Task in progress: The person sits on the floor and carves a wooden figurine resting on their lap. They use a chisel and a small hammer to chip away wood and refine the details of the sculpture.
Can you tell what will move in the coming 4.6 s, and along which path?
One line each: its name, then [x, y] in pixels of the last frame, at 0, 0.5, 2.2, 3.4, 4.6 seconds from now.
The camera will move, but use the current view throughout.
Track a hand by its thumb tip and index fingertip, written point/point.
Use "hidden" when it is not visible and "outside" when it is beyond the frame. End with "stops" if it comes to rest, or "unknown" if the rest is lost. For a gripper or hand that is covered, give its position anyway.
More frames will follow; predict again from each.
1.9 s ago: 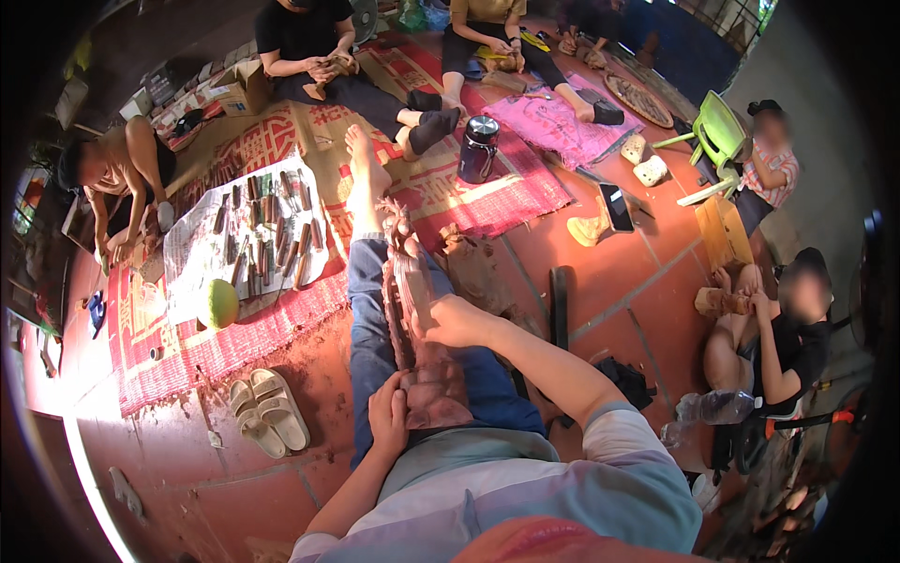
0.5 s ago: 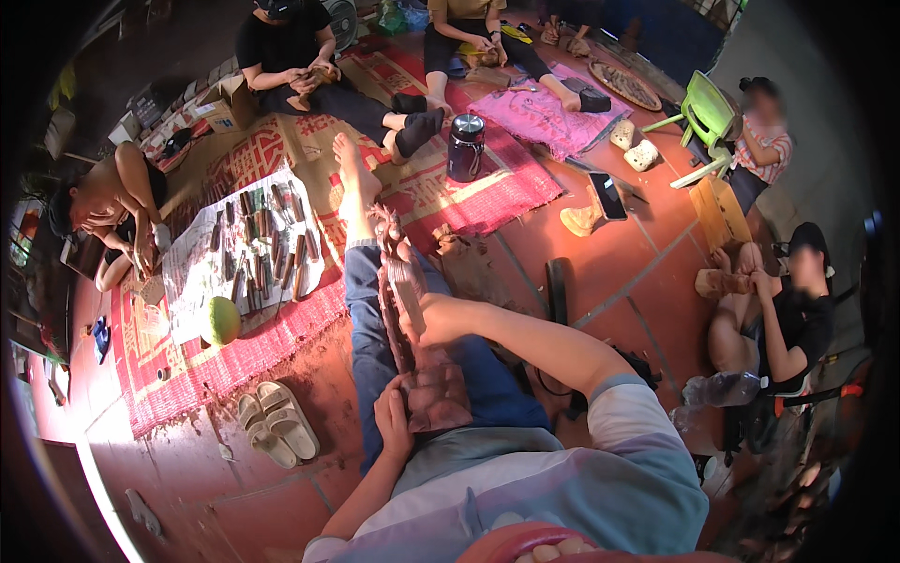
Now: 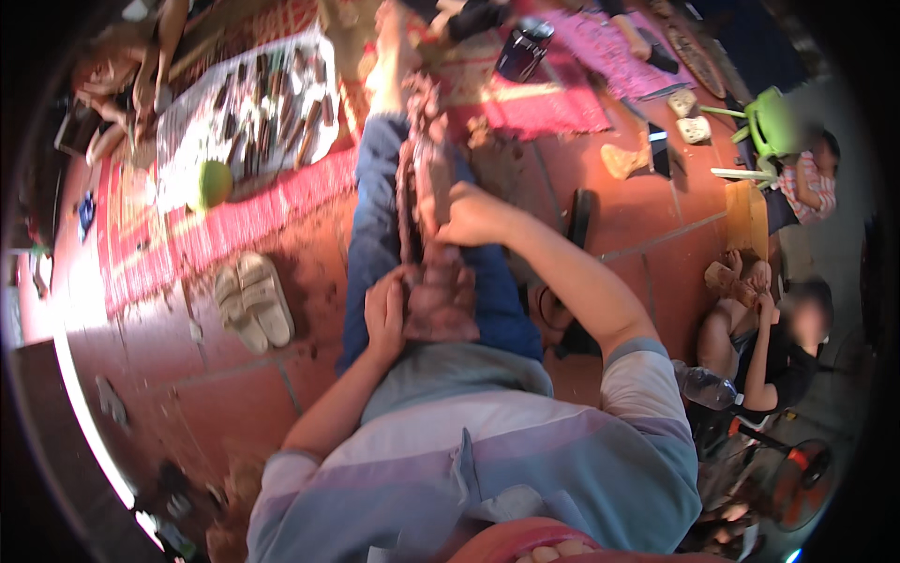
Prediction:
carved reddish wooden figurine: [432, 225] [434, 239] [435, 234] [431, 227] [455, 214]
flat steel chisel blade: [439, 190] [415, 207] [525, 245] [525, 256] [535, 220]
left hand: [396, 281]/[413, 270] [402, 285]/[414, 271] [399, 287]/[410, 272] [395, 285]/[406, 272] [451, 245]/[425, 204]
right hand: [441, 236]/[436, 234] [445, 235]/[447, 227] [492, 243]/[498, 238] [457, 255]/[466, 253] [520, 194]/[502, 177]

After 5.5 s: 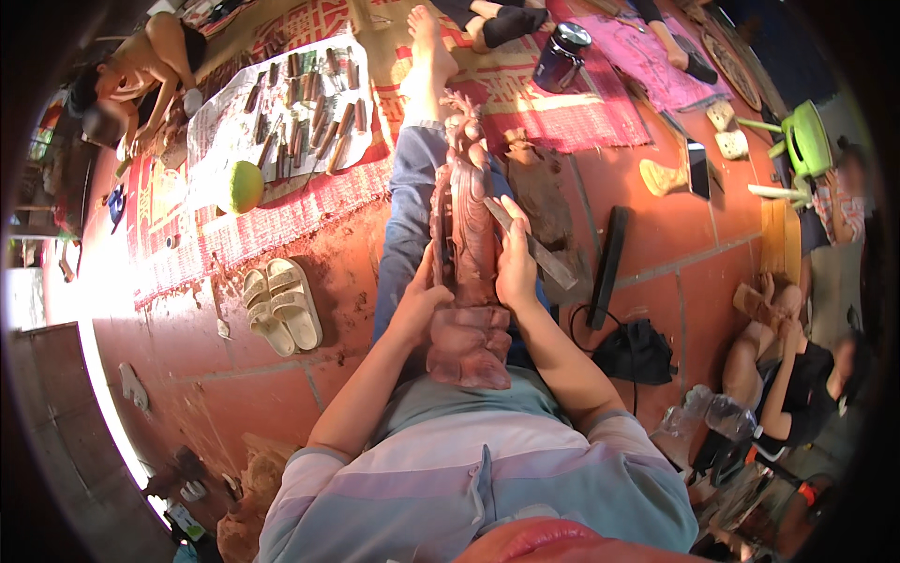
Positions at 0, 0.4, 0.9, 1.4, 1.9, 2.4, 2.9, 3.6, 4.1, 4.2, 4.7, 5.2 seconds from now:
carved reddish wooden figurine: [468, 251] [466, 248] [474, 228] [446, 246] [425, 259] [455, 244] [469, 234] [500, 234] [489, 240] [489, 239] [484, 240] [472, 234]
flat steel chisel blade: [532, 243] [535, 243] [590, 213] [634, 189] [543, 197] [549, 205] stops
left hand: [448, 298]/[437, 242] [433, 279]/[431, 242] [449, 262]/[446, 228] [456, 345]/[470, 335] [429, 361]/[442, 349] [448, 345]/[465, 336] [446, 312]/[460, 302] [418, 197]/[421, 172] [381, 237]/[384, 229] [406, 267]/[412, 256] [419, 337]/[391, 317] [457, 293]/[434, 276]
right hand: [524, 221]/[502, 200] [515, 217]/[494, 206] [428, 292]/[429, 272] [610, 211]/[611, 206] [540, 224]/[550, 217] [550, 215]/[551, 208] [451, 251]/[484, 199] [494, 255]/[514, 205] [492, 251]/[508, 204] [491, 251]/[507, 203] [488, 247]/[501, 202] [479, 248]/[490, 203]

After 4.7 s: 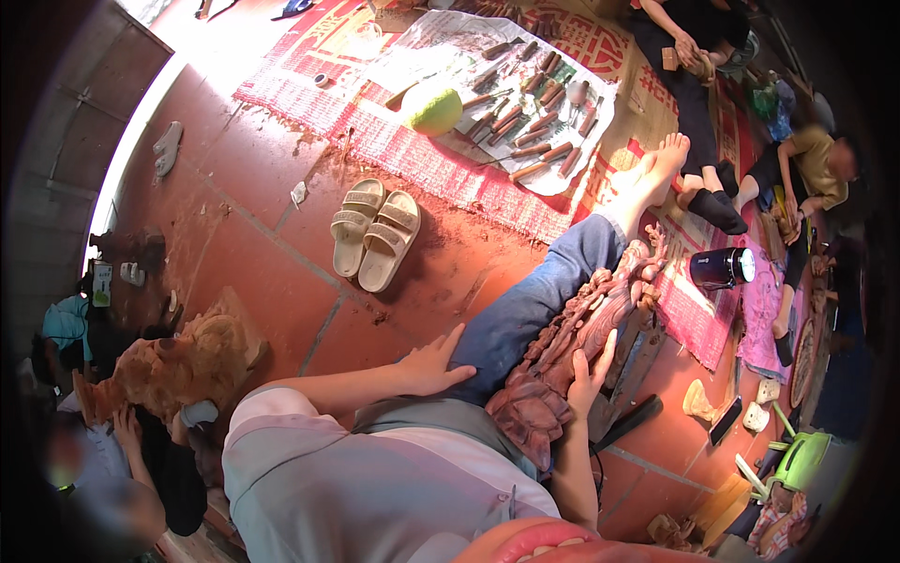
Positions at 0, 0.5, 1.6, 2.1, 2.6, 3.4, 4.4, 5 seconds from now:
flat steel chisel blade: [629, 355] [629, 355] hidden [622, 341] [636, 369] [603, 372] [603, 355] [602, 367]
left hand: [473, 368]/[458, 330] [541, 371]/[522, 335] [527, 366]/[531, 344] [527, 362]/[530, 339] [523, 365]/[523, 348] [580, 411]/[569, 422] [553, 410]/[554, 415] [556, 413]/[555, 416]
right hand: [578, 353]/[610, 330] [576, 350]/[606, 325] [636, 378]/[635, 370] [610, 363]/[624, 360] [636, 373]/[636, 369] [603, 372]/[608, 355] [605, 340]/[609, 338] [611, 338]/[614, 340]

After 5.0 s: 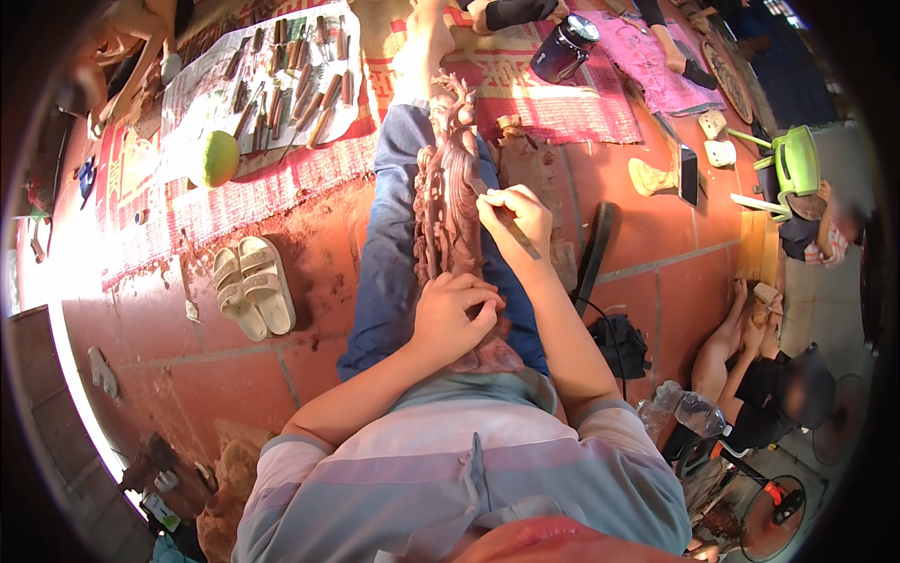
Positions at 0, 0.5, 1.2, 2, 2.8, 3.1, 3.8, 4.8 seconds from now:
flat steel chisel blade: [509, 225] [506, 205] [517, 210] [506, 218] [501, 214] [497, 227] [508, 205] [511, 225]
right hand: [485, 196]/[491, 195] [485, 186]/[488, 186] [490, 186]/[496, 188] [485, 193]/[487, 196] [482, 182]/[482, 180] [477, 188]/[477, 186] [481, 180]/[481, 175] [485, 194]/[488, 197]

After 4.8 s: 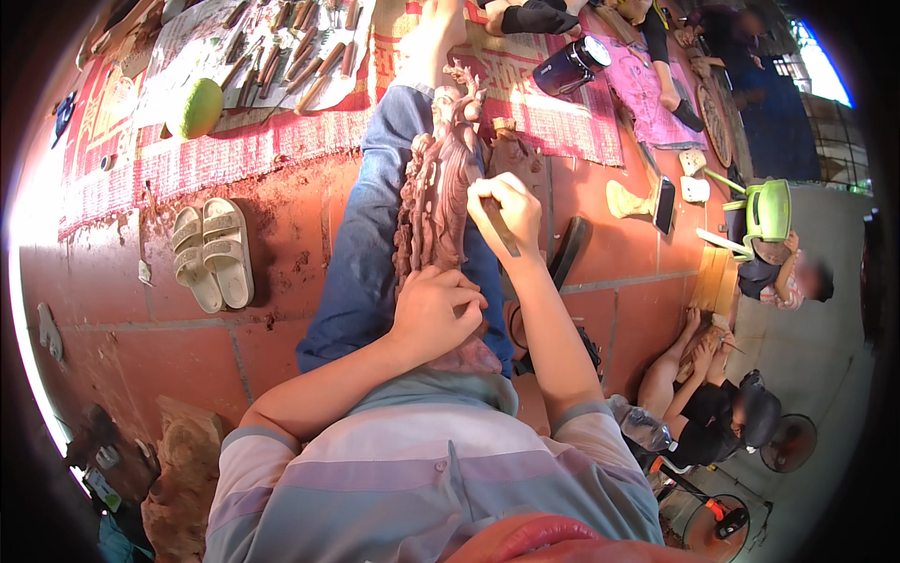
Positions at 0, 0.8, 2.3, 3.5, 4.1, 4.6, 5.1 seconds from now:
flat steel chisel blade: [498, 224] [490, 213] [495, 211] hidden [504, 199] [504, 209] [491, 207]
left hand: [474, 305]/[478, 308] [473, 306]/[478, 306] [464, 303]/[471, 302] [445, 289]/[454, 289] [462, 297]/[468, 297] stops
right hand: [476, 190]/[479, 192] [470, 183]/[472, 181] [478, 182]/[480, 182] [454, 171]/[463, 175] [474, 179]/[477, 179] [474, 189]/[479, 191] [472, 176]/[475, 166]

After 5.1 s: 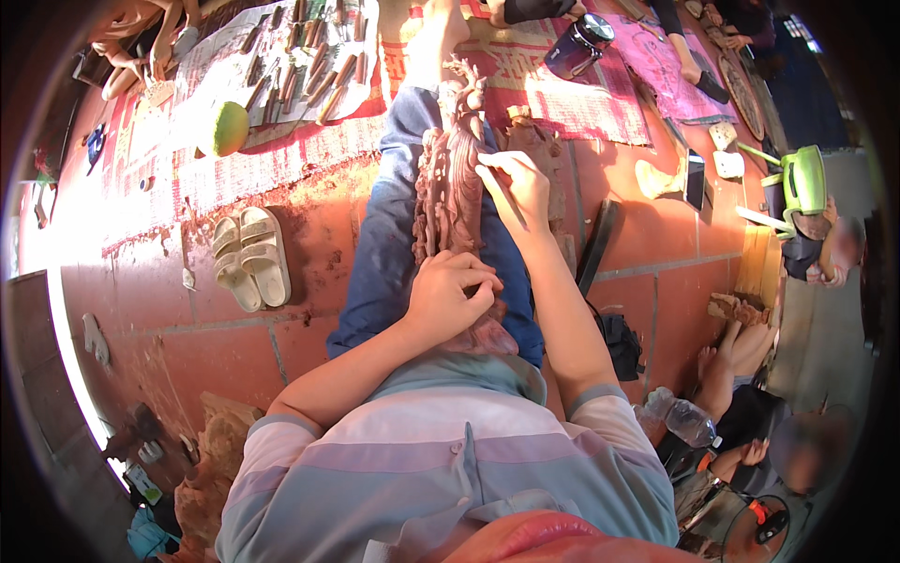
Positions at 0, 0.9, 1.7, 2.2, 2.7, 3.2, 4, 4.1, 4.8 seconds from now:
flat steel chisel blade: [506, 193] [508, 198] [507, 175] [506, 191] [502, 166] [507, 169] [512, 184] [510, 166] [517, 151]

